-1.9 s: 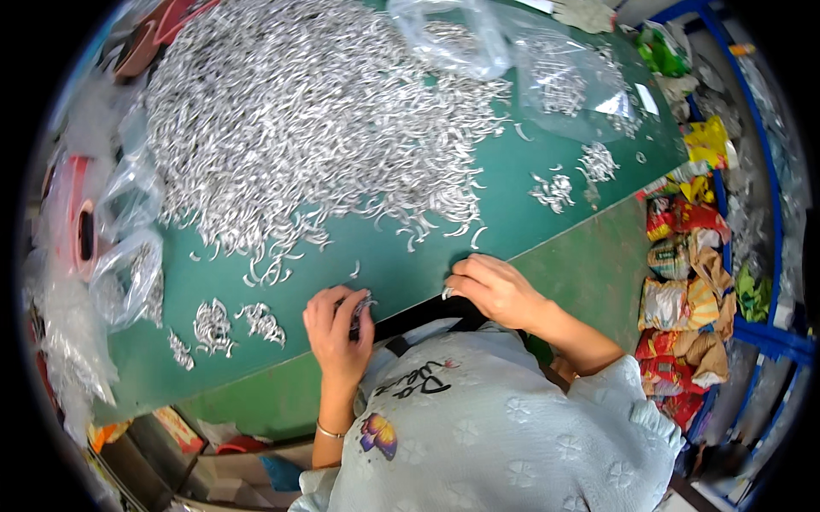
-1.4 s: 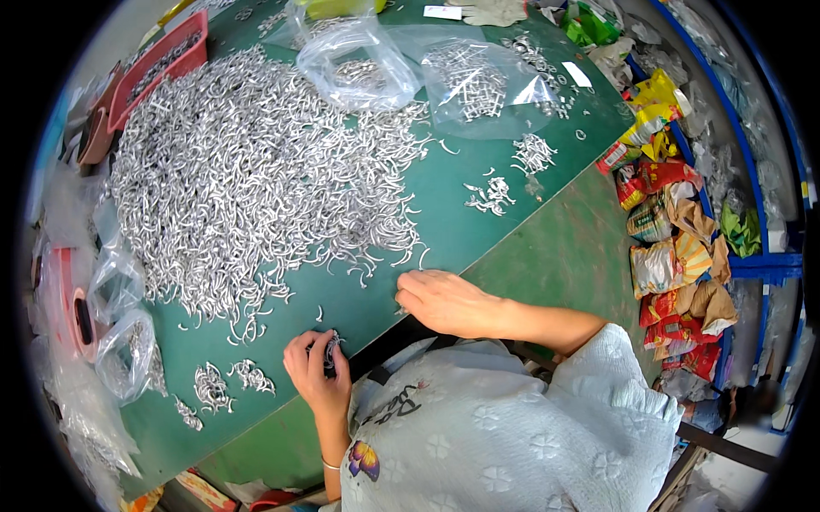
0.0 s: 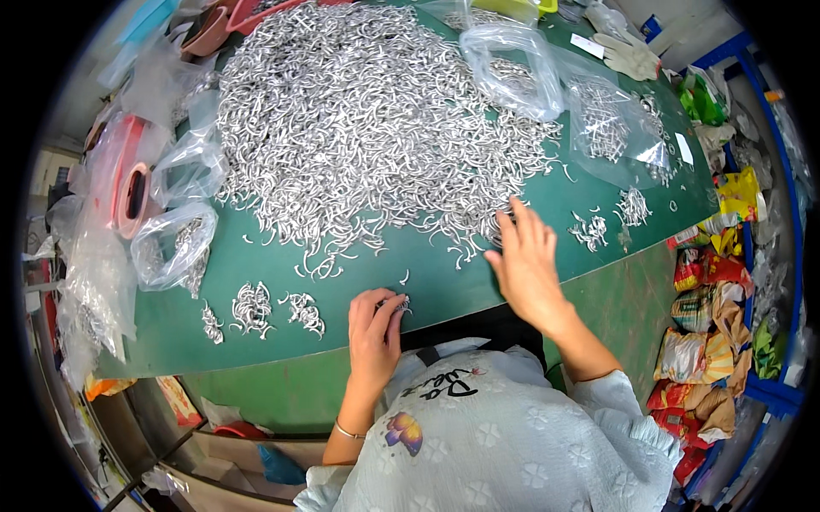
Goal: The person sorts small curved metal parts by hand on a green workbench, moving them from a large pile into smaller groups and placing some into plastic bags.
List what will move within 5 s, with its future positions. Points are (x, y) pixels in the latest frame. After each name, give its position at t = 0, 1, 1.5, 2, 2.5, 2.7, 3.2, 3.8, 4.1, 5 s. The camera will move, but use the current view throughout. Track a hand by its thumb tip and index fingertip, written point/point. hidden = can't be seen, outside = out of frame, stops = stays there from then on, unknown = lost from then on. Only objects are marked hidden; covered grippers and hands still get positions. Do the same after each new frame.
small curved metal part: hidden (511, 254) (474, 281) (512, 239) (549, 198) (607, 204) hidden hidden hidden hidden
left hand: (398, 313)/(401, 298) (408, 311)/(411, 297) (415, 314)/(419, 294) (419, 316)/(421, 295) (416, 314)/(419, 295) stops
right hand: (488, 255)/(500, 213) (517, 264)/(519, 252) (481, 282)/(484, 274) (512, 243)/(508, 235) (555, 201)/(547, 186) (612, 206)/(609, 196) (574, 215)/(578, 203) (556, 236)/(562, 233) (519, 252)/(527, 239) (441, 283)/(445, 272)

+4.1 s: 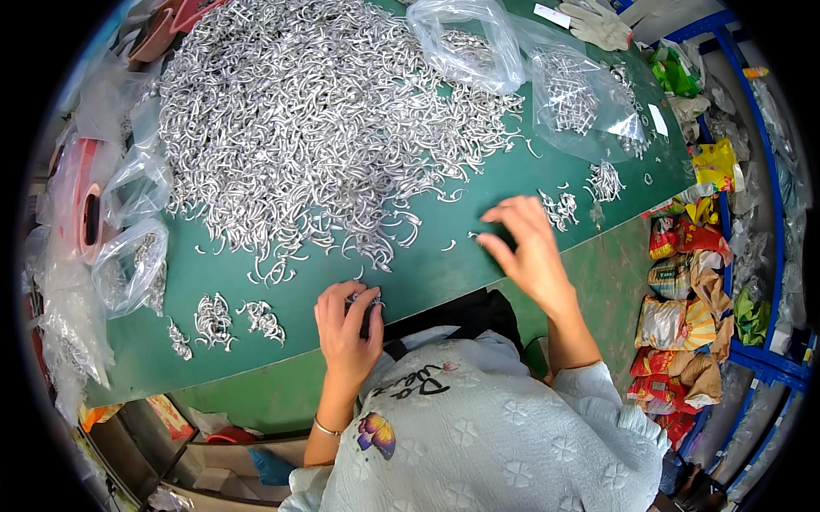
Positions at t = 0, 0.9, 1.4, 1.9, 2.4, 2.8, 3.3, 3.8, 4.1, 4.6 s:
small curved metal part: hidden hidden (408, 286) (408, 286) (408, 286) (408, 286) (408, 286) (408, 286) (403, 291) (496, 230)
right hand: (483, 237)/(490, 223) (400, 277)/(403, 265) (434, 264)/(436, 257) (497, 218)/(509, 198) (365, 209)/(347, 176) (392, 165)/(397, 148) (428, 267)/(422, 259) (428, 275)/(423, 262) (415, 290)/(418, 282) (505, 233)/(513, 234)

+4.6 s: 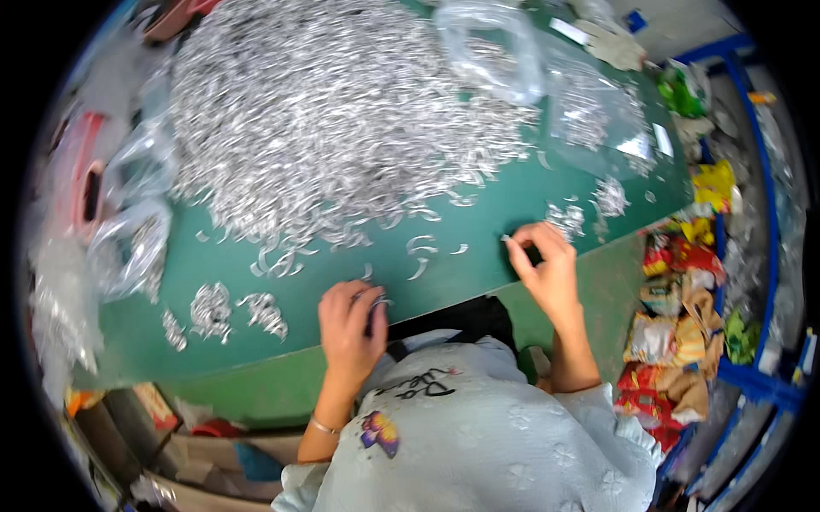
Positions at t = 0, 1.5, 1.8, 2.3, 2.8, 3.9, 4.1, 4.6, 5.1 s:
bunch of curved metal parts: (372, 302) (384, 294) (383, 296) (385, 294) (392, 295) (393, 290) stops
left hand: (379, 306)/(380, 291) (393, 305)/(390, 287) (390, 306)/(388, 288) (392, 304)/(388, 288) (396, 306)/(393, 286) stops
right hand: (514, 242)/(522, 243) (419, 238)/(409, 225) (397, 250)/(388, 231) (370, 265)/(372, 256) (349, 259)/(351, 255) (340, 263)/(347, 257) (342, 267)/(342, 263) (336, 274)/(338, 268) (332, 262)/(329, 250)

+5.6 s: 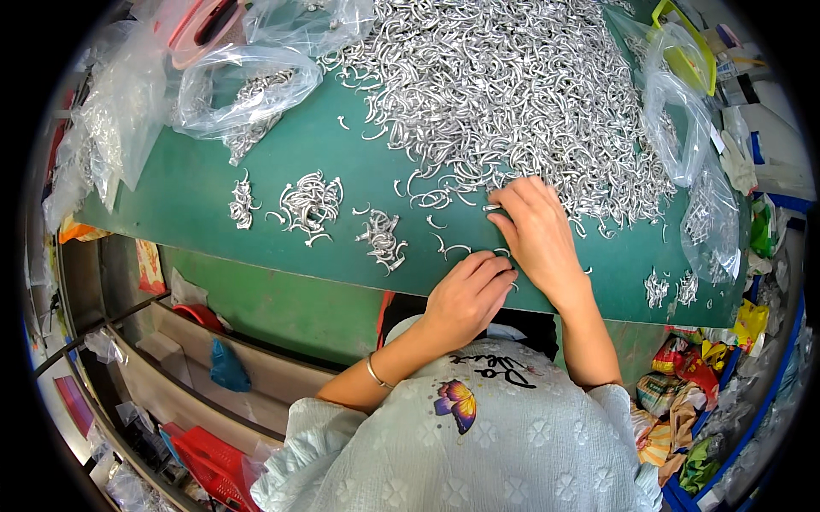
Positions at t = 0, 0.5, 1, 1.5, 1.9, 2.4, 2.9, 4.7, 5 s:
bunch of curved metal parts: (506, 273) (505, 278) (499, 280) (490, 284) (487, 283) (477, 284) (479, 285) (489, 268) (494, 269)
small curved metal part: hidden hidden (500, 250) (564, 289) (592, 269) (610, 281) hidden hidden hidden
pair of curved metal parts: hidden hidden hidden (562, 254) (562, 254) (562, 254) (562, 254) (562, 254) (550, 270)
left hand: (503, 291)/(513, 272) (502, 289)/(512, 275) (495, 289)/(506, 277) (486, 287)/(499, 277) (484, 286)/(497, 276) (478, 283)/(491, 274) (482, 284)/(494, 274) (476, 299)/(483, 281) (476, 299)/(479, 269)
right hand: (497, 221)/(501, 213) (492, 227)/(500, 223) (504, 258)/(503, 245) (562, 295)/(568, 286) (590, 276)/(596, 271) (609, 289)/(616, 281) (554, 285)/(564, 274) (639, 281)/(649, 275) (540, 275)/(547, 260)

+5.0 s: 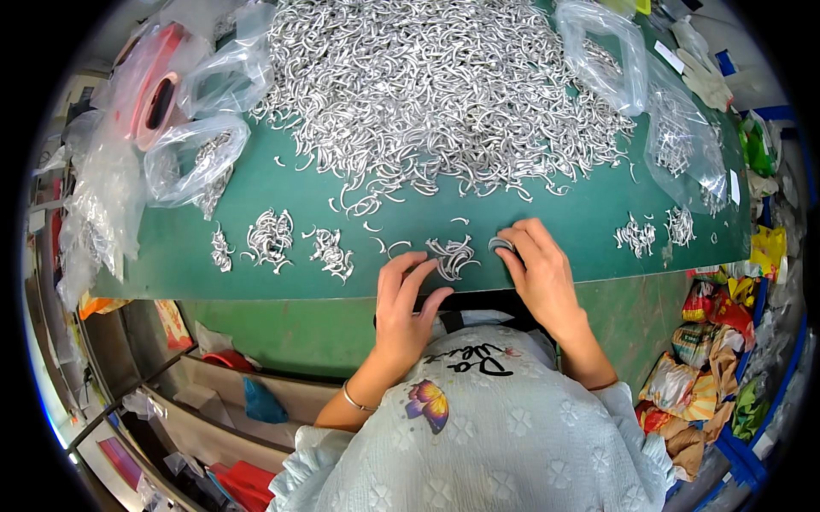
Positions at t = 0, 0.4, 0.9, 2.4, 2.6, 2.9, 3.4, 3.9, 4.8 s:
bunch of curved metal parts: (451, 256) (458, 258) (453, 256) (267, 257) hidden hidden hidden hidden hidden
left hand: (444, 289)/(432, 260) (444, 285)/(435, 252) (443, 286)/(470, 279) (234, 235)/(271, 234) (228, 191)/(254, 194) (264, 198)/(279, 200) (359, 257)/(350, 240) (400, 257)/(392, 237) (379, 252)/(376, 242)
right hand: (501, 251)/(503, 234) (476, 270)/(477, 229) (455, 283)/(447, 240) (474, 293)/(471, 289) (473, 291)/(470, 287) (475, 287)/(471, 284) (425, 257)/(406, 224) (415, 235)/(410, 221) (411, 229)/(389, 216)

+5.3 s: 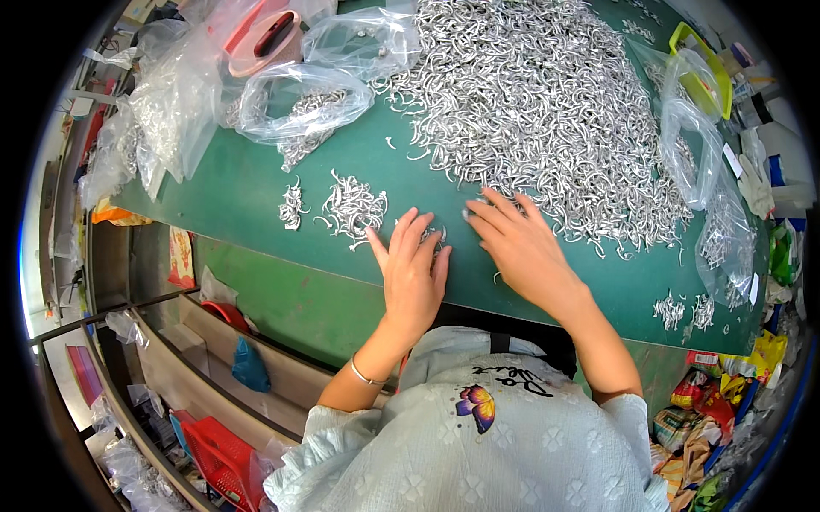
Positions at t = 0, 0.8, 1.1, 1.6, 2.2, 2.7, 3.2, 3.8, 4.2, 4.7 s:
small bunch of curved metal parts: hidden (503, 257) (504, 258) (510, 264) (516, 267) (521, 271) (523, 277) (521, 278) (512, 267) (511, 268)
small curved metal part: hidden hidden hidden hidden hidden hidden (558, 284) (576, 258) (585, 269) (585, 272)
left hand: (441, 252)/(439, 226) (463, 265)/(474, 248) (449, 262)/(454, 246) (504, 276)/(511, 260) (504, 273)/(516, 254) (518, 286)/(525, 262) (524, 301)/(531, 284) (523, 300)/(533, 280) (510, 294)/(523, 270) (499, 295)/(518, 277)
right hand: (492, 243)/(472, 219) (520, 277)/(520, 264) (558, 268)/(560, 258) (581, 265)/(586, 256) (544, 292)/(540, 284) (543, 289)/(537, 279) (561, 285)/(565, 278) (576, 261)/(581, 256) (583, 273)/(587, 269) (581, 275)/(585, 267)

